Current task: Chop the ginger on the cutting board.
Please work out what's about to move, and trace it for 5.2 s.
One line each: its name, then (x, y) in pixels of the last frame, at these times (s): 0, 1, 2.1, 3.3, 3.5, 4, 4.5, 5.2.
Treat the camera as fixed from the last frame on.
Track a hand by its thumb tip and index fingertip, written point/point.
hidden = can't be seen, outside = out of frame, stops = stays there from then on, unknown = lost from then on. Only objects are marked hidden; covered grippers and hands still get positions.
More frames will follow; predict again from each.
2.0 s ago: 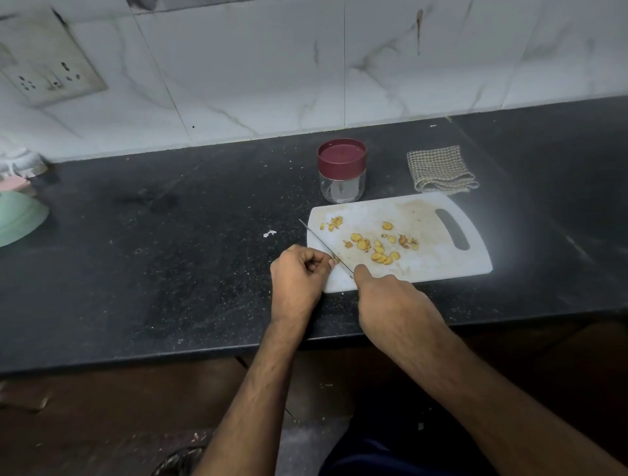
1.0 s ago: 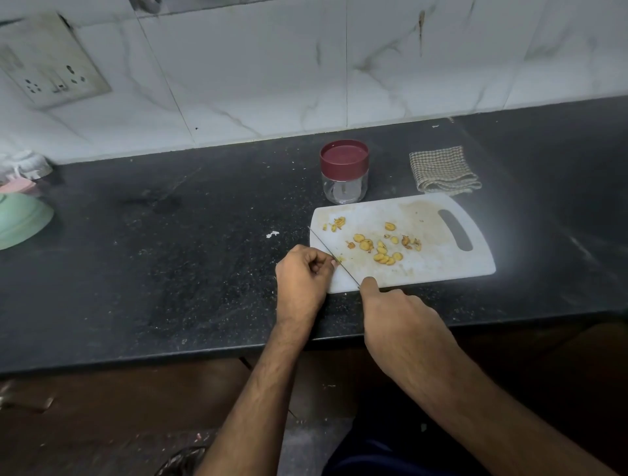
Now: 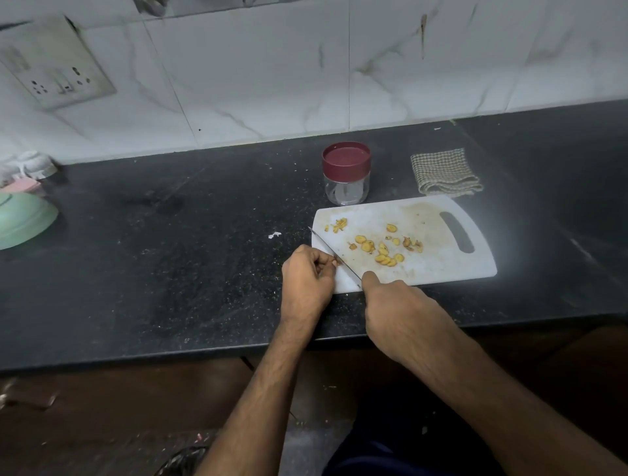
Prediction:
steel kitchen knife: (348, 268) (361, 249) (388, 229) (406, 249) (410, 242) (404, 253) (381, 256) (370, 268)
small ginger slice: (338, 262) (345, 263) (341, 218) hidden hidden hidden hidden hidden
left hand: (330, 262)/(330, 267) (344, 260)/(336, 251) (338, 211)/(338, 210) (346, 193)/(346, 196) (322, 202)/(327, 211) (355, 240)/(353, 240) (353, 257)/(355, 256) (353, 257)/(349, 260)
right hand: (379, 308)/(367, 289) (372, 272)/(378, 259) (404, 256)/(410, 245) (423, 263)/(427, 240) (429, 263)/(438, 248) (415, 273)/(421, 259) (400, 278)/(400, 271) (396, 298)/(386, 282)

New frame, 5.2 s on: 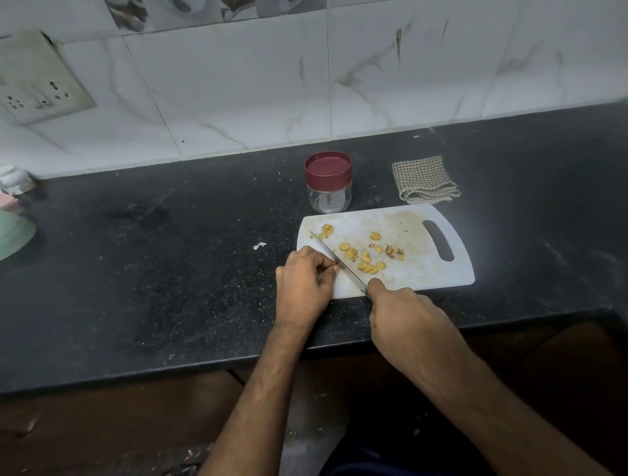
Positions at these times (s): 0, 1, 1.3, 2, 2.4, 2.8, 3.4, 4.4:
steel kitchen knife: (352, 276) (342, 270) (345, 275) (338, 266) (336, 264) (338, 269) (337, 267) (333, 260)
right hand: (378, 305)/(369, 290) (376, 305)/(358, 284) (381, 310)/(363, 289) (369, 300)/(353, 279) (367, 299)/(350, 277) (369, 305)/(354, 281) (367, 303)/(352, 278) (358, 285)/(350, 267)

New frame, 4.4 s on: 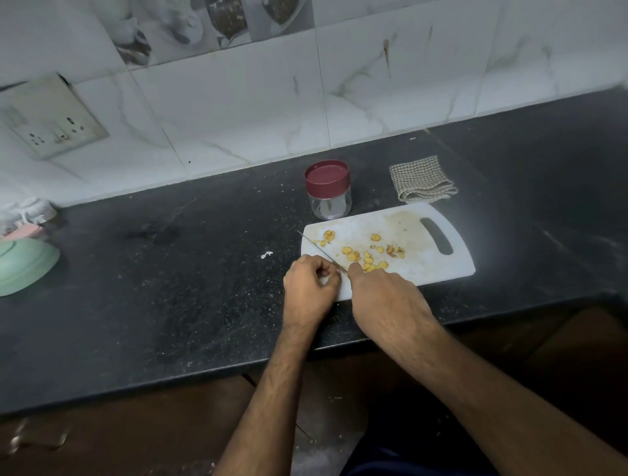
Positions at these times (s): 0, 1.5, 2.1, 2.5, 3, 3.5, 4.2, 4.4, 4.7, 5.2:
steel kitchen knife: (336, 263) (366, 246) (374, 242) (376, 249) (353, 258) (355, 277) (347, 284) stops
small ginger slice: (337, 270) (328, 244) hidden hidden hidden hidden hidden hidden hidden hidden
small ginger slice: hidden hidden hidden (354, 258) (347, 273) (337, 278) stops
left hand: (335, 273)/(335, 276) (320, 255)/(330, 255) (327, 238)/(334, 234) (352, 259)/(354, 254) (343, 271)/(343, 270) (336, 277)/(334, 273) (332, 278)/(335, 286) stops
right hand: (361, 285)/(352, 269) (389, 266)/(388, 252) (397, 263)/(397, 246) (398, 271)/(398, 252) (377, 282)/(377, 268) (371, 296)/(369, 290) (390, 324)/(371, 297) (390, 319)/(368, 293) (387, 313)/(370, 295) (391, 312)/(369, 295)

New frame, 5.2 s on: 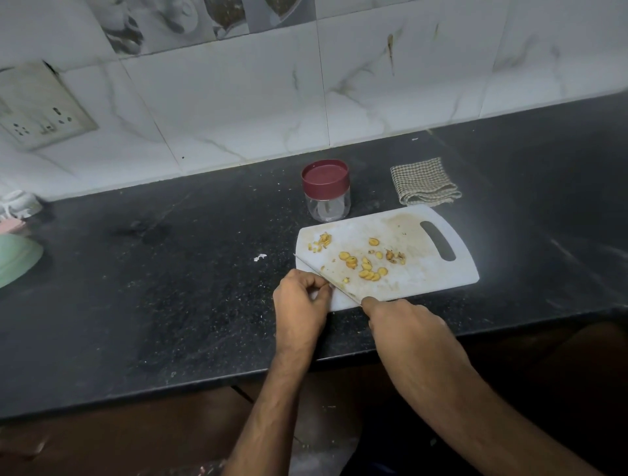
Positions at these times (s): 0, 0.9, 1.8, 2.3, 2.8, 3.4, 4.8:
steel kitchen knife: (343, 291) (341, 291) (334, 284) (337, 287) (340, 285) (336, 291) (385, 257)
left hand: (328, 285)/(330, 292) (327, 284)/(329, 289) (327, 284)/(327, 290) (326, 284)/(327, 289) (320, 283)/(323, 285) (319, 284)/(322, 284) (320, 226)/(336, 214)
right hand: (390, 324)/(367, 305) (372, 316)/(362, 306) (373, 319)/(353, 299) (376, 322)/(356, 301) (363, 310)/(356, 294) (375, 327)/(357, 303) (419, 279)/(414, 249)

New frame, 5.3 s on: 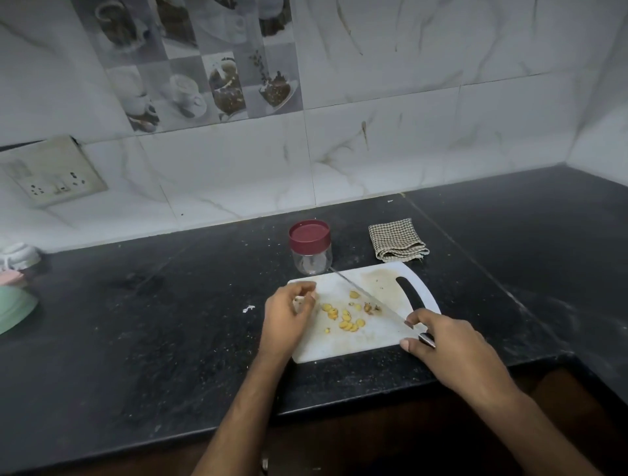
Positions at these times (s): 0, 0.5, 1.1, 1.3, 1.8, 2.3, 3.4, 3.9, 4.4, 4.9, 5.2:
steel kitchen knife: (383, 307) (376, 317) (357, 322) (351, 329) (320, 334) (322, 337) (314, 331) (316, 337) stops
small ginger slice: (327, 307) (319, 315) (309, 325) (311, 328) stops
left hand: (313, 292)/(315, 283) (320, 300)/(331, 285) (312, 323)/(312, 324) (304, 317)/(309, 326) (311, 331)/(310, 330) (308, 333)/(308, 339) (308, 333)/(307, 337) (306, 332)/(305, 337) stops
right hand: (400, 334)/(405, 318) (387, 341)/(393, 325) (365, 342)/(371, 341) (361, 352)/(365, 350) (340, 354)/(333, 334) (356, 362)/(335, 331) (338, 351)/(325, 331) (342, 359)/(327, 335) (340, 359)/(326, 341) stops

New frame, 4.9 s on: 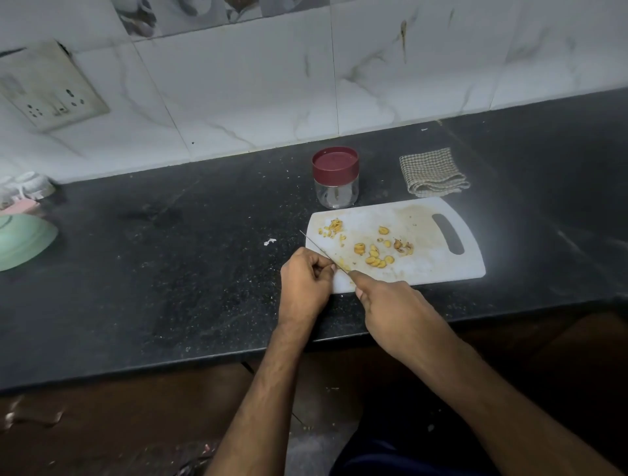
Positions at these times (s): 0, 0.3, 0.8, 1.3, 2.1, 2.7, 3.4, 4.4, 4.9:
steel kitchen knife: (339, 267) (343, 270) (337, 266) (336, 266) (358, 263) (365, 255) (381, 234) (392, 242) (364, 259)
small ginger slice: (335, 267) (337, 267) (335, 266) (335, 265) (342, 264) (347, 264) (336, 219) hidden hidden
left hand: (329, 266)/(329, 271) (328, 267)/(327, 271) (330, 265)/(327, 267) (328, 266)/(327, 269) (327, 262)/(329, 260) (346, 260)/(344, 257) (328, 216)/(335, 213) (354, 243)/(357, 244) (340, 261)/(338, 265)
right hand: (366, 290)/(350, 274) (368, 292)/(353, 275) (360, 285)/(346, 269) (361, 287)/(348, 269) (375, 269)/(363, 255) (385, 268)/(379, 277) (398, 246)/(390, 252) (410, 256)/(403, 261) (381, 270)/(385, 289)

